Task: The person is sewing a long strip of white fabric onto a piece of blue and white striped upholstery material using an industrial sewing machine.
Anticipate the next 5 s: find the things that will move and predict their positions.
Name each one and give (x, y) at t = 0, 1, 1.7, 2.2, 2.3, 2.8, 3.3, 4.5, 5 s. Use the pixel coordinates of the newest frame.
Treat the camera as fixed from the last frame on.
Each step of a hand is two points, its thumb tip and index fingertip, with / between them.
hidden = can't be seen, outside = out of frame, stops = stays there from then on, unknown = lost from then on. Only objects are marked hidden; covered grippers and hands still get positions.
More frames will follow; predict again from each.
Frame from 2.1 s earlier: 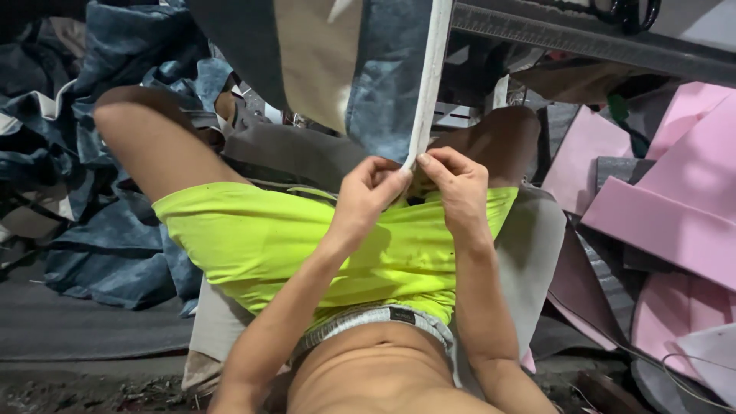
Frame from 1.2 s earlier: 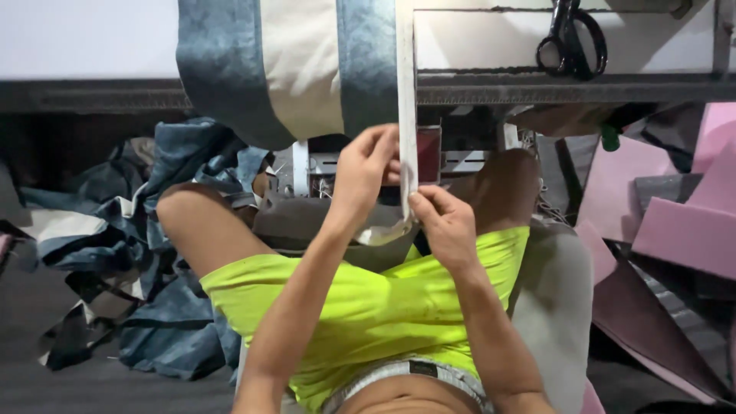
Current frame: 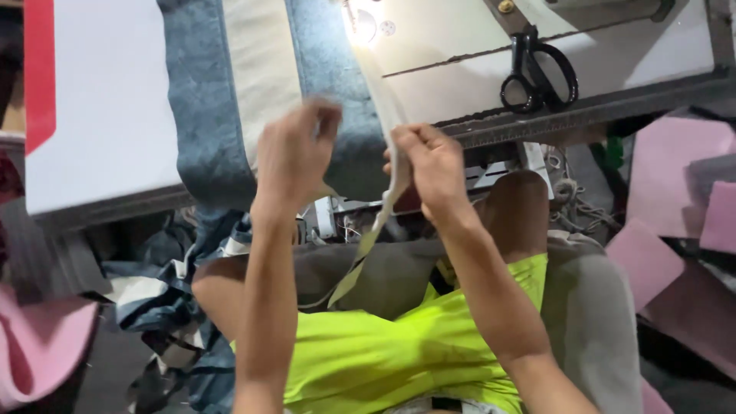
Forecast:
blue and white striped upholstery panel: (262, 86) (255, 98) (256, 96) (267, 87) (267, 85) (264, 94) (258, 104) (226, 117) (233, 140)
long white fabric strip: (397, 149) (373, 154) (376, 150) (373, 149) (371, 148) (378, 153) (375, 146) (364, 158) (361, 162)
left hand: (338, 124)/(343, 110) (365, 149)/(349, 100) (363, 148)/(367, 113) (363, 150)/(368, 115) (362, 148)/(367, 115) (363, 147)/(367, 113) (366, 149)/(368, 113) (358, 155)/(347, 127) (352, 154)/(344, 125)
right hand: (399, 132)/(388, 138) (371, 164)/(371, 170) (380, 163)/(381, 162) (375, 163)/(378, 161) (374, 161)/(377, 161) (380, 161)/(382, 159) (380, 163)/(377, 161) (372, 171)/(371, 172) (370, 174)/(374, 172)

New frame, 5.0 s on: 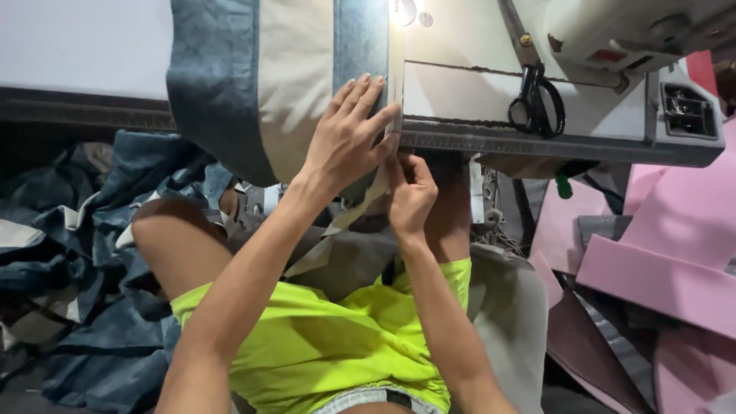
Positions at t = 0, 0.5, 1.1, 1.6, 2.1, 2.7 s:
blue and white striped upholstery panel: (290, 78) (288, 89) (293, 90) (293, 94) (293, 94) (298, 107)
long white fabric strip: (391, 144) (392, 142) (392, 143) (391, 144) (391, 146) (382, 158)
left hand: (390, 133)/(396, 104) (390, 131)/(393, 100) (391, 130)/(396, 103) (391, 129)/(396, 100) (395, 126)/(397, 97) (322, 63)/(300, 17)
right hand: (393, 158)/(393, 158) (391, 157)/(399, 151) (393, 157)/(398, 142) (392, 155)/(394, 143) (394, 154)/(396, 141) (387, 140)/(392, 130)

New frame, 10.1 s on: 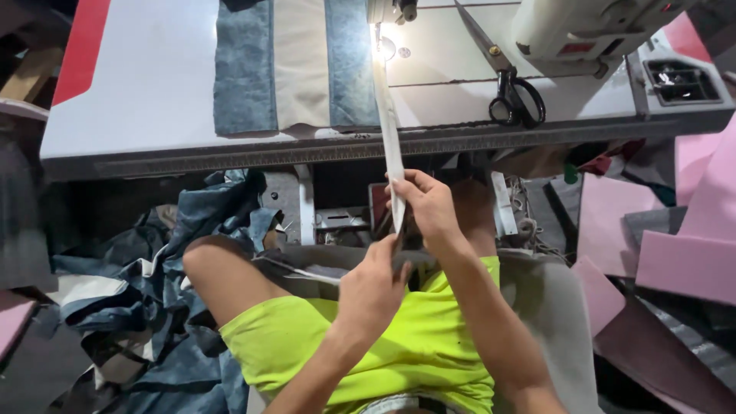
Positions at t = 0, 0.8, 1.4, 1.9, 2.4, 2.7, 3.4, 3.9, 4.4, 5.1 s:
long white fabric strip: (396, 178) (393, 198) (385, 169) (391, 160) (393, 162) (388, 166) (388, 177) (390, 181) (386, 186) (389, 174)
left hand: (403, 262)/(392, 240) (356, 216)/(359, 208) (383, 144)/(389, 151) (387, 142)/(393, 151) (379, 153)/(383, 154) (380, 156)/(385, 159) (385, 164)/(390, 166) (388, 167)/(392, 172) (389, 165)/(391, 172) (384, 154)/(380, 158)
right hand: (396, 181)/(390, 177) (393, 207)/(392, 213) (375, 211)/(382, 216) (390, 179)/(401, 168) (392, 174)/(399, 174) (389, 180)/(387, 179) (390, 190)/(392, 186) (388, 196)/(384, 192) (408, 183)/(398, 181) (391, 135)/(391, 138)

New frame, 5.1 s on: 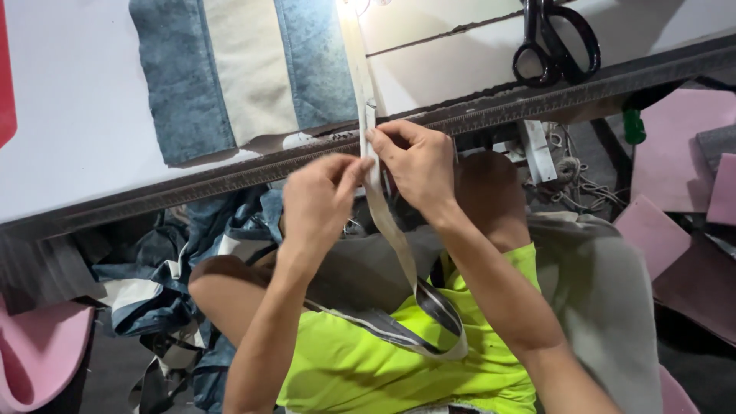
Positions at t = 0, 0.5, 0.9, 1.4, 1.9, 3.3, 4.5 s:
blue and white striped upholstery panel: (248, 69) (232, 72) (243, 71) (242, 66) (224, 79) (208, 119) (200, 119)
long white fabric strip: (375, 190) (375, 185) (377, 186) (380, 185) (382, 192) (356, 211) (348, 214)
left hand: (366, 159)/(362, 160) (351, 107)/(360, 85) (351, 107)/(358, 84) (329, 114)/(363, 85) (340, 111)/(357, 85) (269, 107)/(240, 75) (262, 101)/(231, 68)
right hand: (372, 130)/(374, 130) (374, 133)/(376, 131) (368, 129)/(370, 128) (375, 132)/(379, 127) (363, 124)/(357, 96) (342, 143)/(346, 117) (324, 140)/(342, 113)

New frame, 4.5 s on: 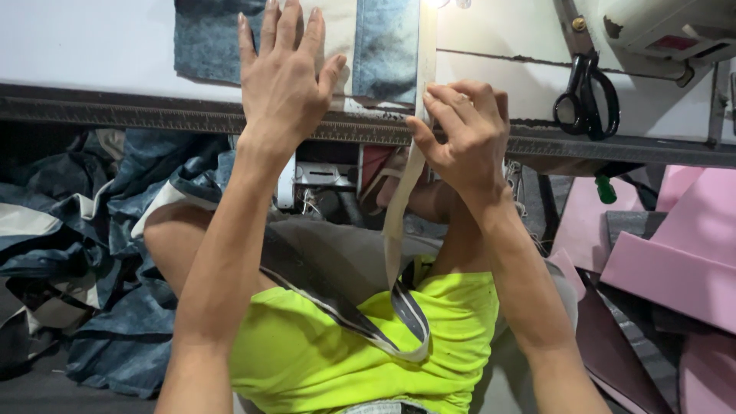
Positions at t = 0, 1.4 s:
left hand: (338, 56)/(314, 8) (340, 48)/outside

